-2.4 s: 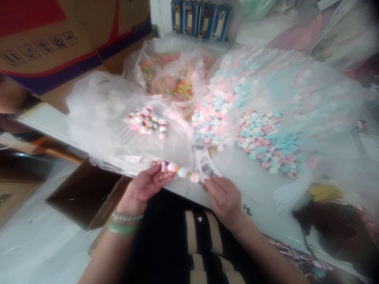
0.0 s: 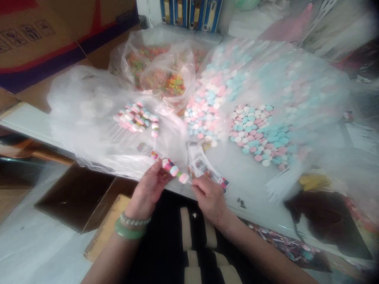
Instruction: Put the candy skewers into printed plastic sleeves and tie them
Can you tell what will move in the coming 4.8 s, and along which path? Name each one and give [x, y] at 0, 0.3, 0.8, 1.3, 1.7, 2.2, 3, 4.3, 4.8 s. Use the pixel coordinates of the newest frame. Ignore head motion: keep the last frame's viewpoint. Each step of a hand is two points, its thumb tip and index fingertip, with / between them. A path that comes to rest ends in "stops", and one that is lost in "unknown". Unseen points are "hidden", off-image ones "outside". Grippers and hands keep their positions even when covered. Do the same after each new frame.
marshmallow candy skewer: [172, 169] [172, 169] [173, 172] [174, 169] [174, 169] [170, 170] [173, 169] [180, 161] [175, 162]
printed clear plastic sleeve: [155, 156] [155, 156] [156, 156] [155, 156] [157, 158] [155, 157] [157, 159] [178, 156] [173, 160]
left hand: [161, 159]/[165, 162] [161, 159]/[167, 161] [163, 160]/[167, 162] [163, 158]/[169, 162] [167, 160]/[172, 163] [162, 157]/[169, 158] [165, 158]/[170, 164] [185, 163]/[192, 166] [190, 171]/[186, 172]
right hand: [196, 185]/[192, 189] [192, 187]/[194, 186] [192, 190]/[192, 192] [192, 187]/[193, 186] [191, 187]/[192, 188] [192, 187]/[188, 195] [193, 185]/[193, 189] [191, 176]/[189, 179] [193, 178]/[188, 163]

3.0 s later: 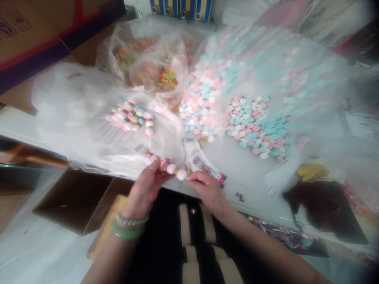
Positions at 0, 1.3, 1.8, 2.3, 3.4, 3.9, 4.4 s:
marshmallow candy skewer: [169, 167] [175, 159] [170, 160] [162, 161] [185, 157] [163, 155] [167, 146]
printed clear plastic sleeve: [152, 158] [173, 154] [168, 159] [160, 159] [186, 155] [163, 154] [167, 145]
left hand: [160, 157]/[166, 162] [180, 160]/[188, 164] [185, 168]/[183, 170] [175, 162]/[176, 168] [179, 170]/[177, 177] [161, 165]/[160, 171] [168, 158]/[166, 165]
right hand: [190, 183]/[190, 187] [187, 174]/[185, 177] [189, 176]/[184, 161] [181, 176]/[176, 176] [180, 158]/[181, 158] [195, 136]/[192, 139] [187, 145]/[182, 149]

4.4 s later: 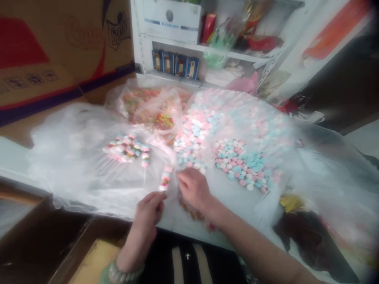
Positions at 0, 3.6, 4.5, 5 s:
printed clear plastic sleeve: hidden [196, 197] [124, 206] [116, 209]
left hand: [167, 193]/[163, 201] [149, 211]/[145, 203] [134, 199]/[132, 201] [114, 196]/[115, 199]
right hand: [184, 179]/[179, 183] [208, 200]/[207, 205] [143, 181]/[145, 185] [161, 180]/[160, 183]

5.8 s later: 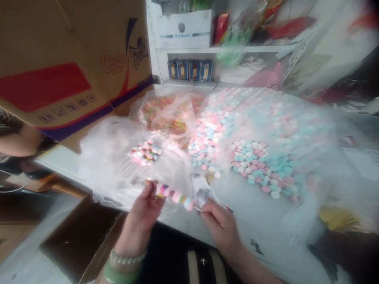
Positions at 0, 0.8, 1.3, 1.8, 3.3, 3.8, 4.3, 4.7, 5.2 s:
marshmallow candy skewer: [174, 196] [172, 196] [174, 199] [173, 200] [179, 194] [179, 195] [178, 195] [183, 194] [181, 195]
printed clear plastic sleeve: [155, 187] [158, 185] [158, 186] [158, 189] [171, 187] [172, 190] [169, 190] [175, 190] [171, 189]
left hand: [152, 184]/[152, 182] [163, 186]/[165, 185] [164, 189]/[167, 189] [164, 188]/[169, 190] [177, 189]/[185, 195] [178, 190]/[183, 188] [170, 187]/[176, 185] [179, 187]/[183, 189] [178, 188]/[180, 189]
right hand: [206, 212]/[205, 222] [195, 221]/[195, 227] [197, 220]/[197, 221] [195, 220]/[192, 228] [193, 213]/[191, 218] [195, 214]/[190, 217] [194, 214]/[192, 220] [197, 213]/[195, 218] [196, 212]/[197, 213]

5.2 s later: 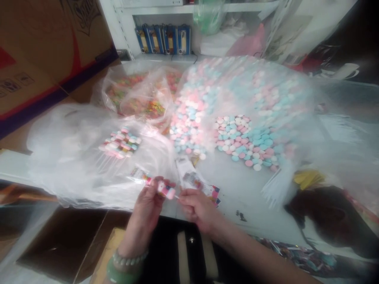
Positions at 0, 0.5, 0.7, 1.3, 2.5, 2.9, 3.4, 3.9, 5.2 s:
marshmallow candy skewer: [160, 186] [160, 186] [162, 186] [164, 184] [161, 188] [158, 190] [160, 189] [166, 191] [157, 188]
printed clear plastic sleeve: [150, 181] [151, 182] [155, 181] [157, 178] [156, 185] [156, 188] [156, 186] [164, 189] [155, 187]
left hand: [158, 178]/[162, 179] [156, 180]/[161, 179] [161, 180]/[165, 179] [158, 176]/[164, 176] [158, 180]/[163, 181] [151, 179]/[157, 179] [155, 182]/[161, 182] [162, 182]/[169, 184] [153, 180]/[158, 181]
right hand: [180, 200]/[181, 200] [177, 200]/[180, 202] [176, 196]/[182, 205] [175, 194]/[183, 204] [177, 210]/[176, 215] [181, 211]/[175, 212] [176, 208]/[179, 214] [175, 202]/[182, 211] [178, 211]/[177, 212]

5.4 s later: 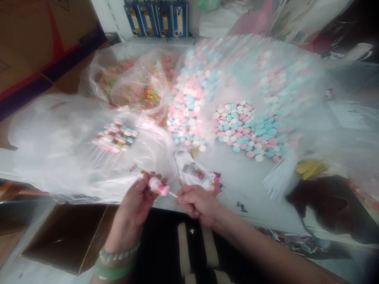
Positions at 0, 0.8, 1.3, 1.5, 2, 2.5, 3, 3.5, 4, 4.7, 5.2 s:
marshmallow candy skewer: [154, 182] [156, 182] [153, 181] [152, 186] [157, 182] [163, 170] [155, 177] [150, 184] [171, 179] [155, 169] [170, 168]
printed clear plastic sleeve: [152, 181] [152, 179] [149, 178] [149, 183] [155, 179] [162, 169] [153, 176] [147, 183] [169, 176] [156, 168] [170, 167]
gold twist tie: hidden hidden hidden hidden hidden hidden hidden hidden hidden [199, 149] [167, 183]
left hand: [148, 176]/[152, 175] [149, 172]/[158, 172] [141, 171]/[154, 169] [137, 174]/[147, 172] [153, 171]/[161, 175] [174, 184]/[168, 180] [173, 185]/[177, 182] [169, 181]/[174, 178] [177, 189]/[178, 197] [156, 183]/[156, 191] [171, 183]/[173, 188]
right hand: [181, 203]/[178, 204] [180, 202]/[184, 210] [182, 203]/[182, 211] [180, 206]/[180, 215] [180, 202]/[179, 211] [184, 199]/[179, 195] [180, 194]/[171, 200] [171, 190]/[168, 197] [169, 183]/[170, 172] [204, 153]/[201, 155] [175, 183]/[173, 189]

